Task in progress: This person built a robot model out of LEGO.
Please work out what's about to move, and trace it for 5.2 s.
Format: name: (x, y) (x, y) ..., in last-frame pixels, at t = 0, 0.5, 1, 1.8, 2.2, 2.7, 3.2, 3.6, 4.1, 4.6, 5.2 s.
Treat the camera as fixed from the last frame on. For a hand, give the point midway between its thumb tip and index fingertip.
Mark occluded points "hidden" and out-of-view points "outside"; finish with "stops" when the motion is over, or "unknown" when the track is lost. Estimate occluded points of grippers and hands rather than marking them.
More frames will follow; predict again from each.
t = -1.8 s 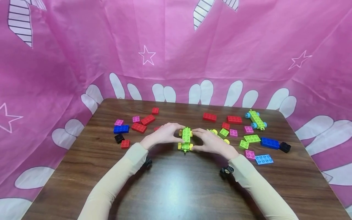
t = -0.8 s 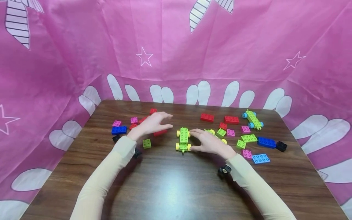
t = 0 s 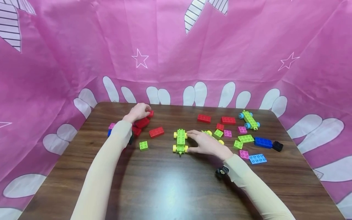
small red square LEGO brick: (151, 114) (156, 114) (156, 115) (161, 116) (166, 118) (171, 122) (175, 127) (178, 129) (180, 130) stops
left hand: (152, 111) (158, 114) (158, 114) (163, 116) (169, 119) (174, 123) (178, 128) (180, 129) (183, 131) stops

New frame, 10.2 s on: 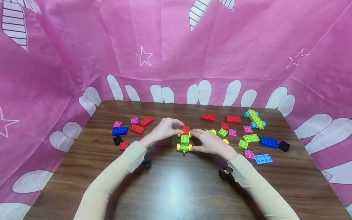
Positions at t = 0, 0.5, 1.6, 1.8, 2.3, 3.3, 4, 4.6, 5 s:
lime green LEGO car base with yellow wheels: (218, 137) (218, 137) (218, 137) (218, 137) (218, 137) (214, 141) (213, 143) (214, 146) (211, 145)
right hand: (193, 142) (193, 142) (194, 142) (195, 141) (206, 136) (216, 141) stops

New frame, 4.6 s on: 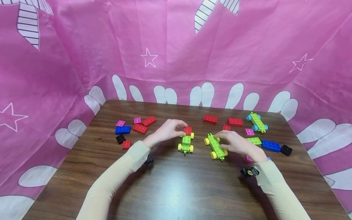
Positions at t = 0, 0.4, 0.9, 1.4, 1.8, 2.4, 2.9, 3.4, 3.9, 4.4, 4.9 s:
lime green LEGO car base with yellow wheels and a green brick: (186, 141) (185, 138) (183, 132) (182, 128) (182, 125) stops
small red square LEGO brick: (188, 130) (186, 127) (184, 122) (184, 117) (184, 115) stops
lime green LEGO car base with yellow wheels: (216, 147) (213, 146) (207, 146) (203, 146) (201, 146) (196, 146) (194, 146) (193, 147) stops
left hand: (190, 131) (188, 128) (186, 122) (185, 117) (185, 114) (186, 113) (185, 113) (186, 113) (184, 118) (187, 133) (190, 146)
right hand: (221, 144) (218, 144) (213, 143) (209, 143) (205, 143) (201, 144) (199, 143) unknown

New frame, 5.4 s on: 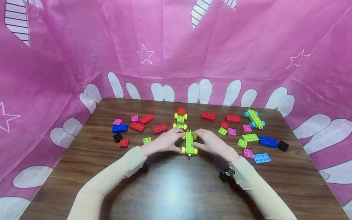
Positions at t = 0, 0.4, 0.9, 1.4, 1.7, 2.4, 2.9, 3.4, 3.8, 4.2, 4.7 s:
small pink square LEGO brick: (232, 131) (232, 131) (232, 131) (232, 131) (231, 132) (232, 130) (221, 129) (209, 132) (204, 134) (200, 134) (196, 134)
right hand: (195, 141) (203, 136) (232, 128) (237, 134) (237, 134) (239, 131) (228, 130) (215, 134) (210, 136) (206, 135) (201, 136)

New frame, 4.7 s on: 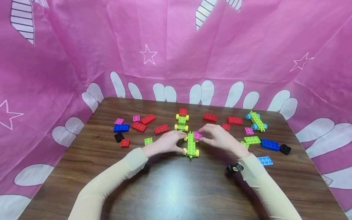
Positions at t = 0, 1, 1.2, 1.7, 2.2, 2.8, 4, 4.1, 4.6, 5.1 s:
small pink square LEGO brick: (198, 136) (195, 138) (194, 138) stops
right hand: (203, 138) (200, 139) (199, 140) stops

